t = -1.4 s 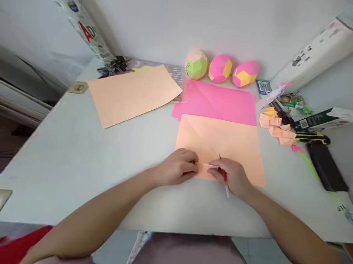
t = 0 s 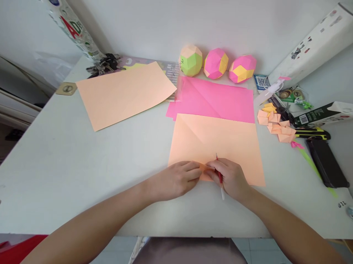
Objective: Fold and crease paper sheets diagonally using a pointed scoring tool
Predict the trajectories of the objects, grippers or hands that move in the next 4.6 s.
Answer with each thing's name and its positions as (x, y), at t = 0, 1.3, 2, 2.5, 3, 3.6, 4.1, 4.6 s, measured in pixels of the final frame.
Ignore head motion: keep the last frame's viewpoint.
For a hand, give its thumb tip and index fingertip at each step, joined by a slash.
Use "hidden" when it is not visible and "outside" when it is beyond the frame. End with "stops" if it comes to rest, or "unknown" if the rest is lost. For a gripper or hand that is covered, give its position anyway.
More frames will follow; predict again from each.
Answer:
red pointed scoring tool: (220, 177) (220, 178) (232, 171) (268, 190) (238, 196) (235, 195) stops
small peach paper rectangle: (201, 172) (203, 171) (204, 170) (212, 172) (207, 171) stops
left hand: (198, 179)/(198, 183) (199, 182)/(211, 181) stops
right hand: (215, 168)/(209, 173) (216, 171)/(209, 174) (217, 166)/(214, 162) (253, 168)/(231, 169) (225, 187)/(226, 191) stops

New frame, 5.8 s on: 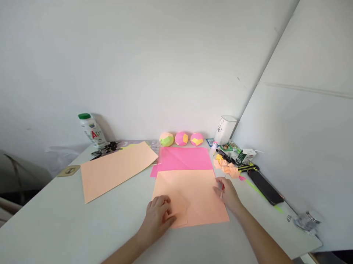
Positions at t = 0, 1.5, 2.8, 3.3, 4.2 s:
red pointed scoring tool: (222, 191) (196, 185) (184, 202) stops
small peach paper rectangle: (179, 218) (127, 183) (164, 206) (165, 208) (164, 210)
peach paper sheet: (189, 196) (186, 165) (187, 161) stops
left hand: (172, 215)/(168, 216) (128, 180)/(125, 189) (147, 184)/(146, 180) (144, 164)/(142, 159) unknown
right hand: (215, 186)/(215, 181) (190, 178)/(187, 176) (170, 203)/(175, 208) stops

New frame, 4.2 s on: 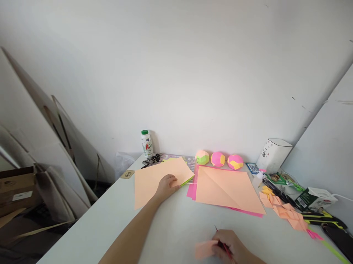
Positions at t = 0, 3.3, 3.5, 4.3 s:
red pointed scoring tool: (225, 247) hidden hidden (249, 250)
small peach paper rectangle: (206, 250) (279, 231) stops

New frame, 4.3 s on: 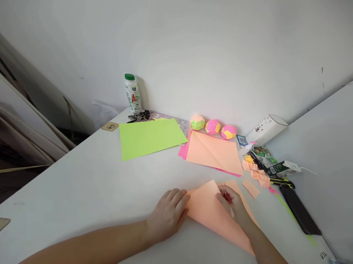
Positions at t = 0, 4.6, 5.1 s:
peach paper sheet: (220, 216) hidden (210, 197)

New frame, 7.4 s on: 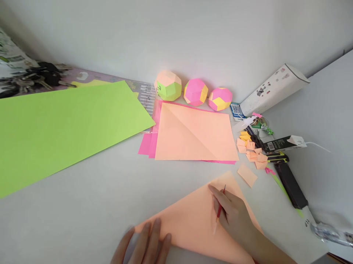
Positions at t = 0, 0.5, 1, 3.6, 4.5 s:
red pointed scoring tool: (220, 210) (218, 211) (220, 207) (218, 212) (213, 205)
peach paper sheet: (203, 222) (203, 223) (205, 221) (205, 224) (216, 223)

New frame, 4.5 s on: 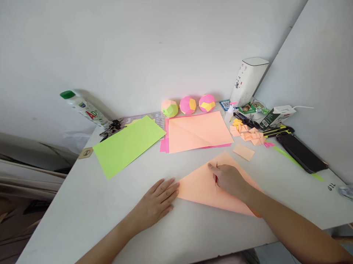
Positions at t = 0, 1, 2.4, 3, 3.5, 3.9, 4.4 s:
peach paper sheet: (218, 188) (219, 190) (210, 187) (210, 189) (216, 189) stops
left hand: (172, 203)/(180, 192) (203, 184)/(211, 169) (220, 263)/(233, 218) outside/(270, 248) (209, 244)/(216, 207) (184, 228)/(171, 193) (174, 196)/(174, 176)

